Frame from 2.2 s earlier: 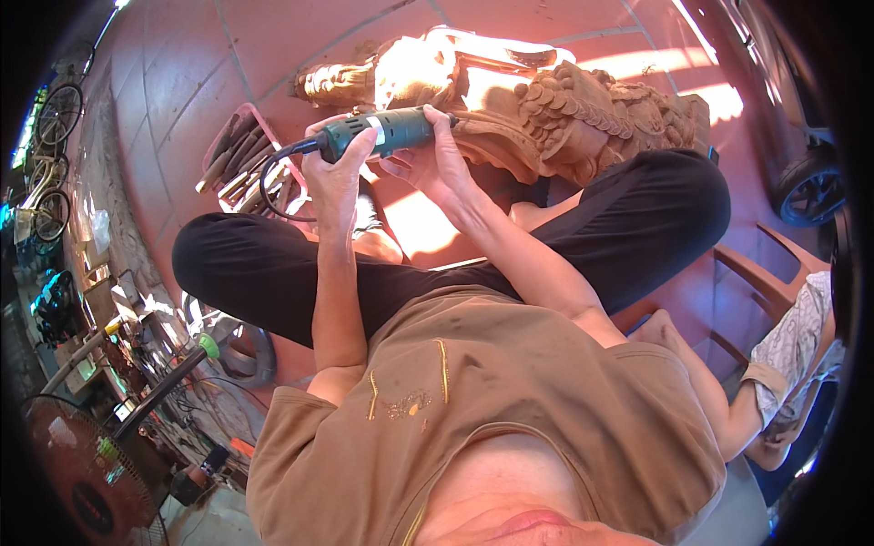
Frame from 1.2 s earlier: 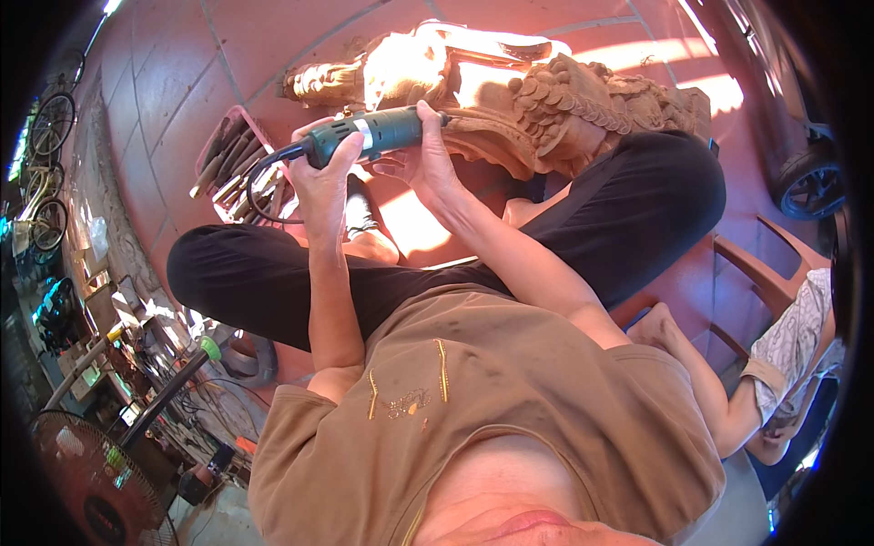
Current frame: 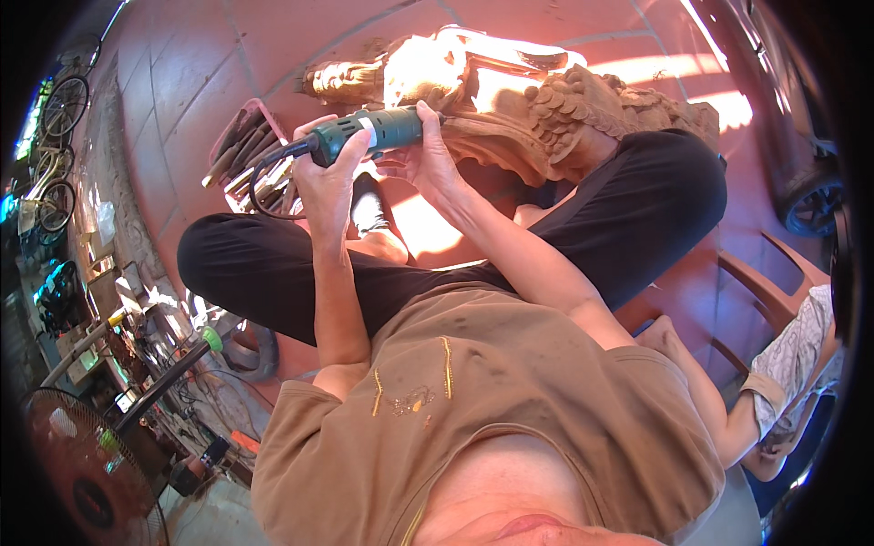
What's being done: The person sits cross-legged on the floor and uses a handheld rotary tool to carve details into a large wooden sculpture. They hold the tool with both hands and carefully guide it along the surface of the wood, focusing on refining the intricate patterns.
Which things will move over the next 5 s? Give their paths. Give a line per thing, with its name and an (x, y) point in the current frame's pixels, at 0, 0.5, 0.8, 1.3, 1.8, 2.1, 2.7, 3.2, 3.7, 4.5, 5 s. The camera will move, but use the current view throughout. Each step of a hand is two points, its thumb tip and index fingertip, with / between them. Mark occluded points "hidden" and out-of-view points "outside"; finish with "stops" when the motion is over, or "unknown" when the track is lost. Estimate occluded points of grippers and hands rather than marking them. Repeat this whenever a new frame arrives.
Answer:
green corded rotary tool: (366, 134) (385, 133) (389, 132) (365, 136) (390, 128) (387, 130) (372, 133) stops
left hand: (366, 131)/(339, 119) (382, 130)/(356, 117) (386, 127)/(361, 115) (366, 134)/(337, 121) (384, 126)/(364, 111) (381, 126)/(360, 114) (370, 130)/(343, 120) (375, 130)/(341, 119) (375, 128)/(340, 116) (383, 138)/(338, 117) (385, 136)/(336, 105)
right hand: (425, 102)/(383, 125) (445, 100)/(403, 122) (452, 101)/(405, 123) (421, 99)/(379, 119) (453, 99)/(410, 120) (451, 100)/(409, 122) (429, 102)/(384, 120) (425, 98)/(376, 114) stops

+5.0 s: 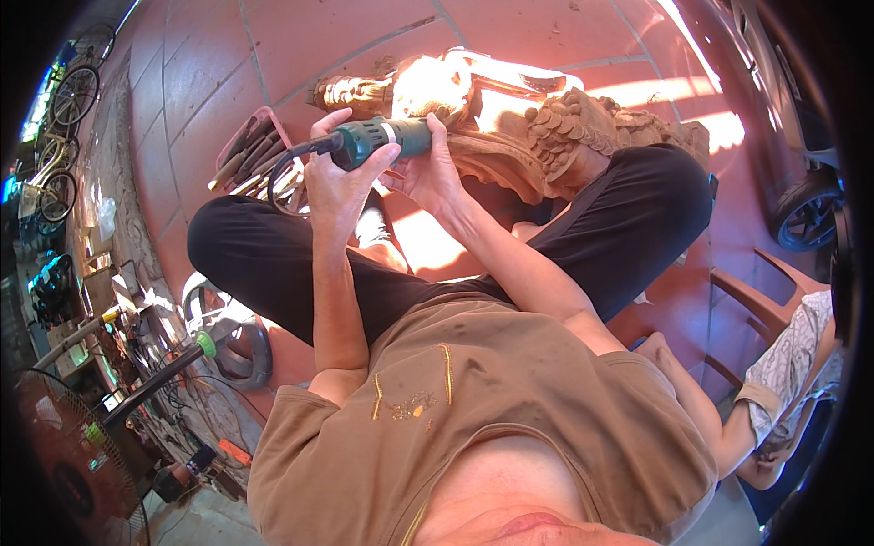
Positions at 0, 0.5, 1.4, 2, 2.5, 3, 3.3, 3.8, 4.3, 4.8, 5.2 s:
green corded rotary tool: (382, 141) (378, 139) (430, 133) (446, 131) (442, 132) (444, 135) (434, 133) (435, 130) (434, 134) (414, 128) (415, 128)
left hand: (396, 147)/(351, 116) (384, 141)/(351, 116) (450, 166)/(412, 124) (460, 166)/(434, 129) (459, 168)/(430, 129) (457, 170)/(431, 130) (454, 169)/(420, 129) (452, 165)/(421, 126) (452, 168)/(420, 129) (434, 155)/(393, 118) (434, 155)/(395, 118)
right hand: (435, 112)/(386, 127) (431, 112)/(387, 127) (463, 84)/(429, 98) (472, 86)/(437, 101) (471, 87)/(436, 105) (471, 91)/(435, 107) (465, 85)/(430, 102) (461, 85)/(429, 98) (461, 91)/(429, 104) (447, 85)/(420, 95) (446, 87)/(420, 97)

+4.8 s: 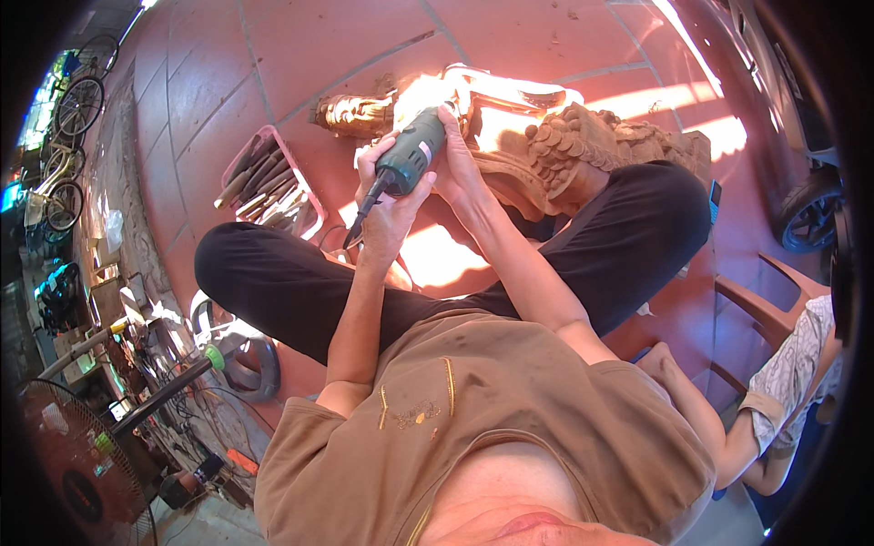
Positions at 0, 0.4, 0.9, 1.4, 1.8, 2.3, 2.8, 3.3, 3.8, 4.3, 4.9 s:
green corded rotary tool: (414, 150) (415, 150) (401, 155) (407, 146) (403, 151) (399, 150) stops
left hand: (434, 177)/(393, 142) (434, 177)/(395, 142) (420, 179)/(382, 142) (428, 171)/(386, 136) (423, 174)/(383, 140) (417, 170)/(380, 138) (411, 177)/(373, 144) (415, 171)/(378, 139) stops
right hand: (446, 106)/(419, 116) (444, 107)/(419, 118) (440, 114)/(412, 126) (437, 105)/(414, 114) (438, 112)/(415, 120) (434, 108)/(412, 116) (431, 117)/(406, 127) (432, 109)/(411, 117) (430, 117)/(405, 127) (432, 111)/(411, 119) (430, 110)/(409, 121)

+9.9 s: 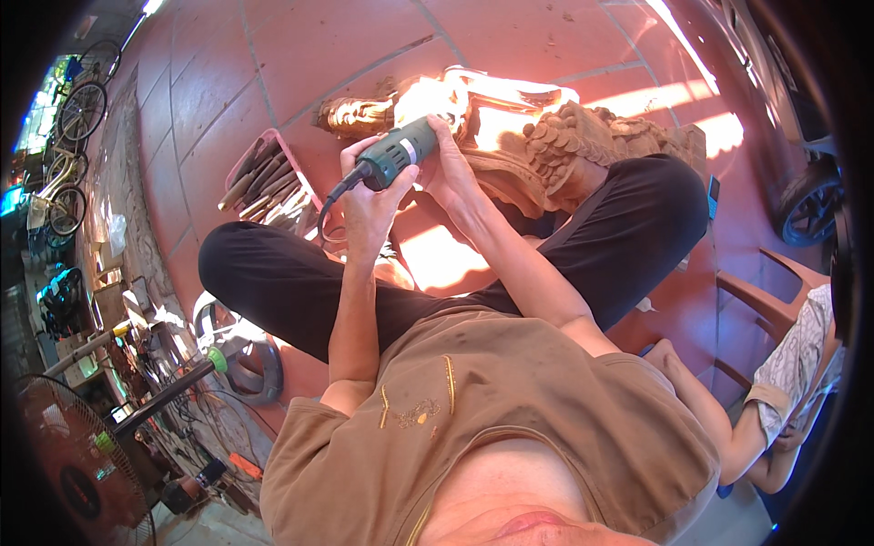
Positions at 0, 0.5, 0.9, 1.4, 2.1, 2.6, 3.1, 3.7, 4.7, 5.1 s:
green corded rotary tool: (399, 152) (395, 152) (397, 153) (399, 153) (398, 149) (402, 147) (403, 149) (396, 149) (388, 131) (390, 133)
left hand: (415, 169)/(379, 140) (413, 168)/(376, 141) (414, 169)/(377, 140) (416, 171)/(379, 142) (416, 167)/(380, 138) (418, 163)/(382, 134) (422, 167)/(383, 137) (411, 162)/(378, 140) (378, 144)/(372, 137) (380, 146)/(378, 138)
right hand: (433, 114)/(409, 125) (432, 115)/(407, 126) (433, 115)/(410, 127) (435, 117)/(411, 126) (432, 113)/(411, 122) (434, 107)/(410, 117) (436, 111)/(411, 123) (431, 113)/(410, 123) (408, 109)/(401, 119) (411, 112)/(404, 123)

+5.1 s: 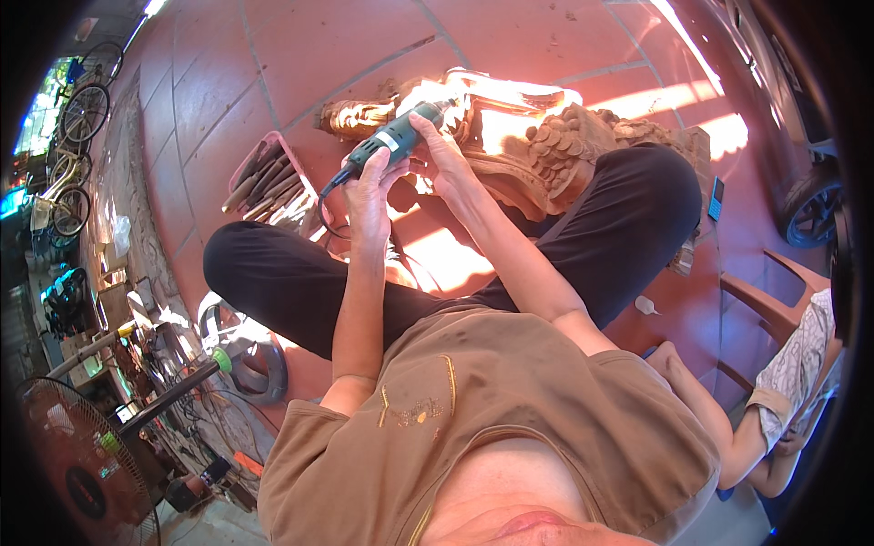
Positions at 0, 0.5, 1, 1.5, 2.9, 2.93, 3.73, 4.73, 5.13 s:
green corded rotary tool: (392, 138) (391, 135) (392, 134) (389, 138) (392, 138) (392, 138) (397, 133) (403, 125) (400, 113)
left hand: (381, 151)/(380, 143) (380, 148)/(381, 140) (385, 146)/(384, 138) (378, 150)/(380, 142) (387, 148)/(380, 139) (387, 147)/(379, 139) (395, 143)/(374, 132) (410, 136)/(383, 121) (402, 126)/(378, 106)
right hand: (412, 116)/(406, 126) (411, 112)/(407, 124) (415, 112)/(405, 125) (413, 117)/(403, 132) (421, 115)/(405, 124) (421, 115)/(404, 124) (429, 111)/(406, 118) (441, 103)/(416, 105) (438, 92)/(408, 97)

